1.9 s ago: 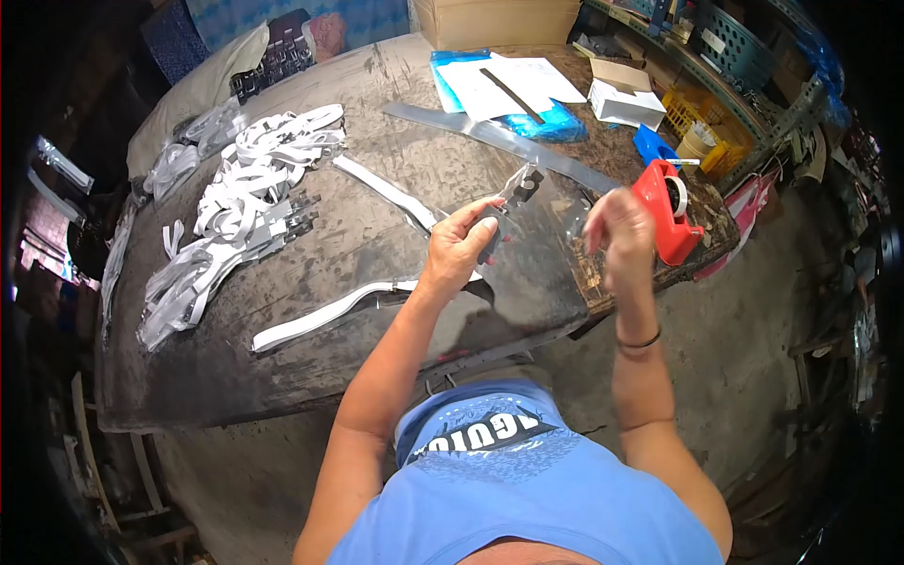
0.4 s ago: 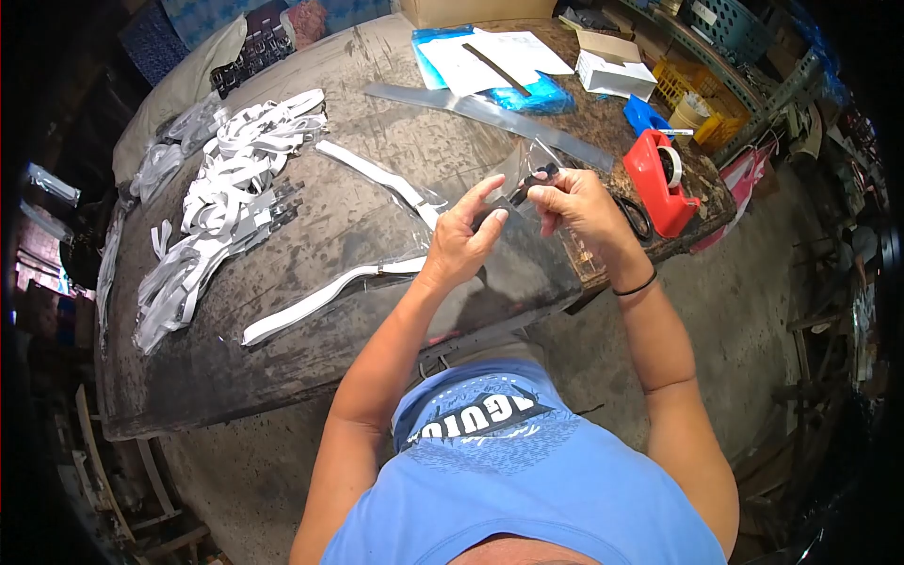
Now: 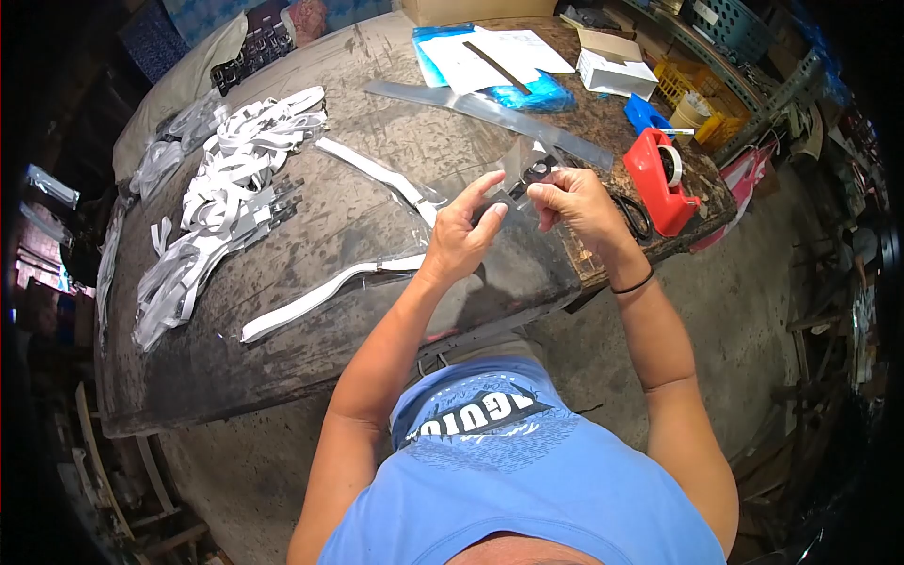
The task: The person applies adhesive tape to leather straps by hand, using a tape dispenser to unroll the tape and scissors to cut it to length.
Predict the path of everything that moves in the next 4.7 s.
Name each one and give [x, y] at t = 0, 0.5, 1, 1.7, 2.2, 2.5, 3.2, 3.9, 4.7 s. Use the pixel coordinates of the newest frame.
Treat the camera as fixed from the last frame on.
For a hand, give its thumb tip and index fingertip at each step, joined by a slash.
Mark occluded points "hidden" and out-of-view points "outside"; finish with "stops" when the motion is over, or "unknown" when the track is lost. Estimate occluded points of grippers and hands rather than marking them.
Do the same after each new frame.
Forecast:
left hand: [504, 210]/[500, 173] [516, 210]/[510, 167] [508, 227]/[507, 227] [507, 231]/[512, 224] [507, 245]/[506, 243] [497, 248]/[493, 242] [447, 262]/[436, 239] [445, 257]/[433, 242] [449, 257]/[441, 243]
right hand: [532, 187]/[536, 199] [527, 205]/[524, 211] [533, 214]/[530, 217] [516, 259]/[518, 268] [546, 248]/[545, 241] [536, 248]/[539, 246] [515, 246]/[521, 246] [489, 240]/[498, 246] [486, 236]/[491, 244]

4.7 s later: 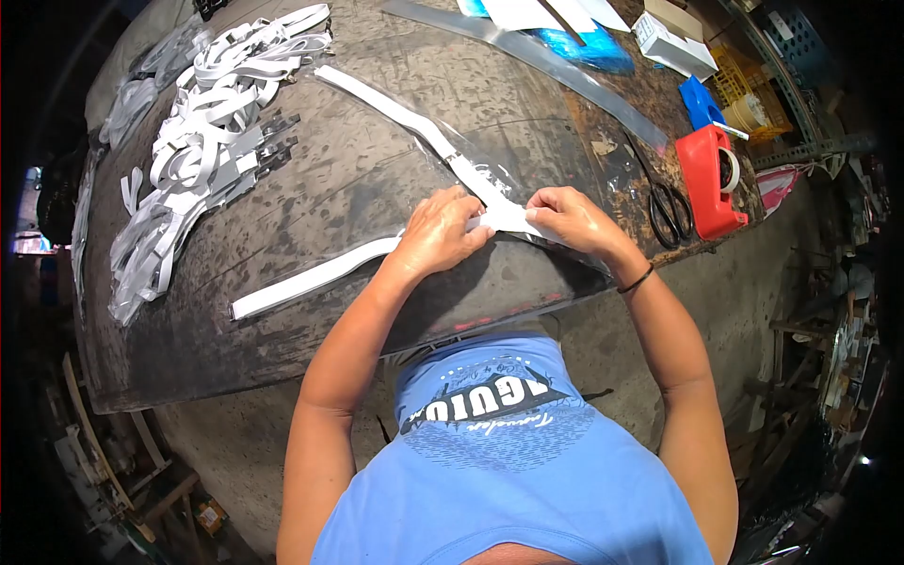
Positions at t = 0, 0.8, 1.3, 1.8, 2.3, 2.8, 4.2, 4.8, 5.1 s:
left hand: [487, 233]/[476, 213] [481, 225]/[473, 219] [484, 224]/[475, 219] [482, 224]/[473, 221] [485, 222]/[475, 216] [436, 220]/[424, 197] [307, 264]/[295, 262] [391, 221]/[386, 216] [438, 211]/[425, 211]
right hand: [534, 215]/[534, 221] [539, 209]/[543, 218] [523, 213]/[533, 213] [532, 212]/[536, 221] [529, 209]/[531, 215] [551, 215]/[553, 208] [528, 221]/[527, 206] stops

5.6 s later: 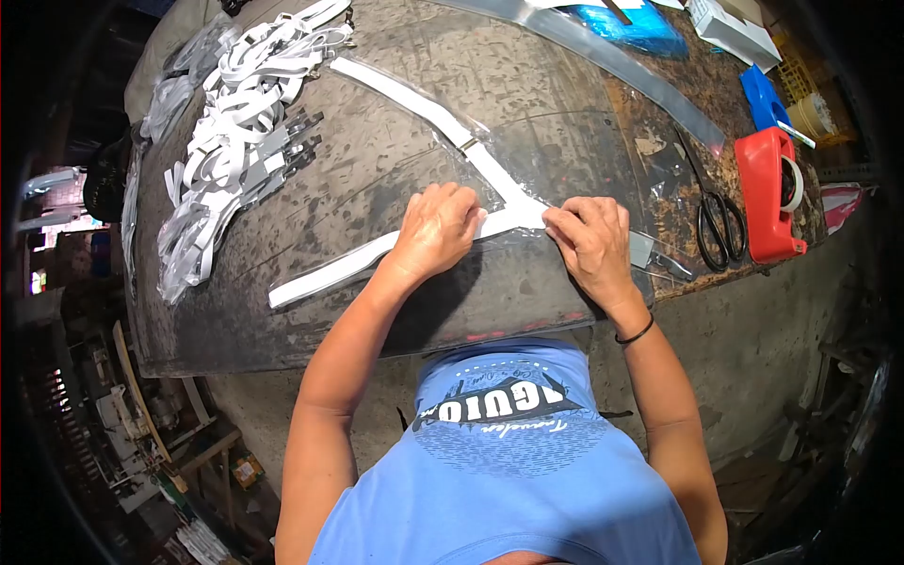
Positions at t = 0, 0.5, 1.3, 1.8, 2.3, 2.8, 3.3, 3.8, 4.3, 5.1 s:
left hand: [480, 215]/[469, 211] [275, 289]/[260, 282] [259, 308]/[250, 300] [339, 291]/[309, 256] [514, 266]/[500, 212] [527, 264]/[511, 221] [509, 199]/[518, 175] [515, 199]/[523, 175] [516, 191]/[515, 185] [523, 207]/[526, 205]
right hand: [555, 231]/[553, 218] [567, 232]/[530, 210] [566, 228]/[532, 211] [558, 236]/[540, 214] [564, 186]/[564, 179] [535, 182]/[556, 184] [564, 234]/[559, 218] [554, 241]/[551, 210] [547, 228]/[545, 198] [566, 234]/[556, 217]

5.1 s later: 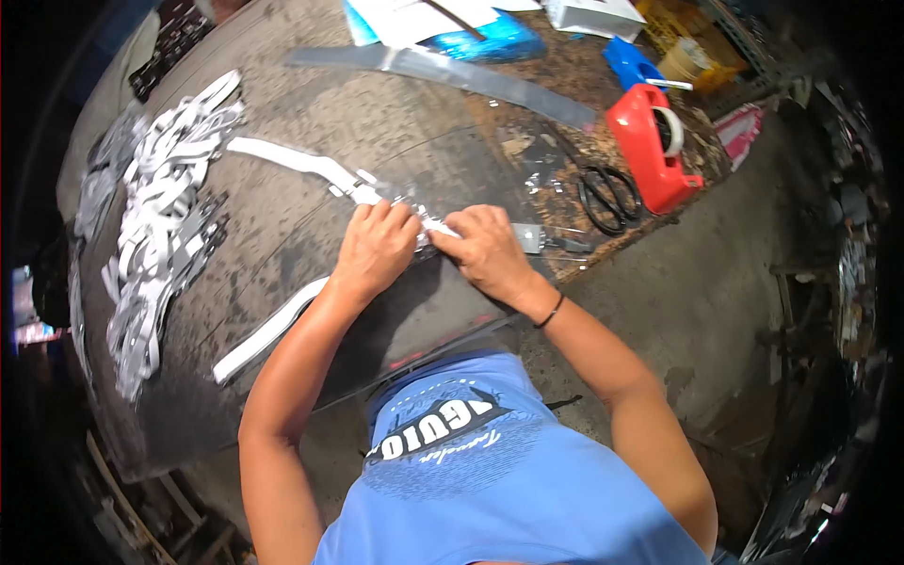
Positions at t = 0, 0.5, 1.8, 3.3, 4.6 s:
piece of clear adhesive tape: hidden [694, 169] [697, 185] [465, 283] hidden
left hand: [407, 234]/[408, 231] [457, 310]/[458, 304] [456, 304]/[455, 299] [446, 297]/[447, 277] [376, 247]/[367, 239]
right hand: [452, 247]/[437, 234] [704, 165]/[703, 172] [698, 189]/[704, 177] [471, 283]/[475, 278] [464, 224]/[454, 182]

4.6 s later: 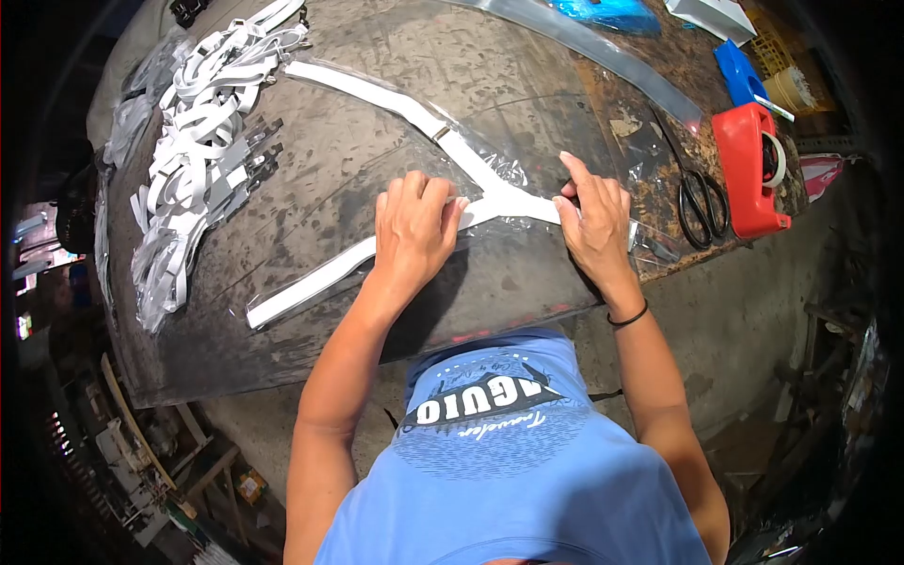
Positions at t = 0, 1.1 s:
left hand: [461, 208]/[452, 199] [503, 250]/[496, 215]
right hand: [562, 202]/[564, 156] [506, 191]/[472, 159]

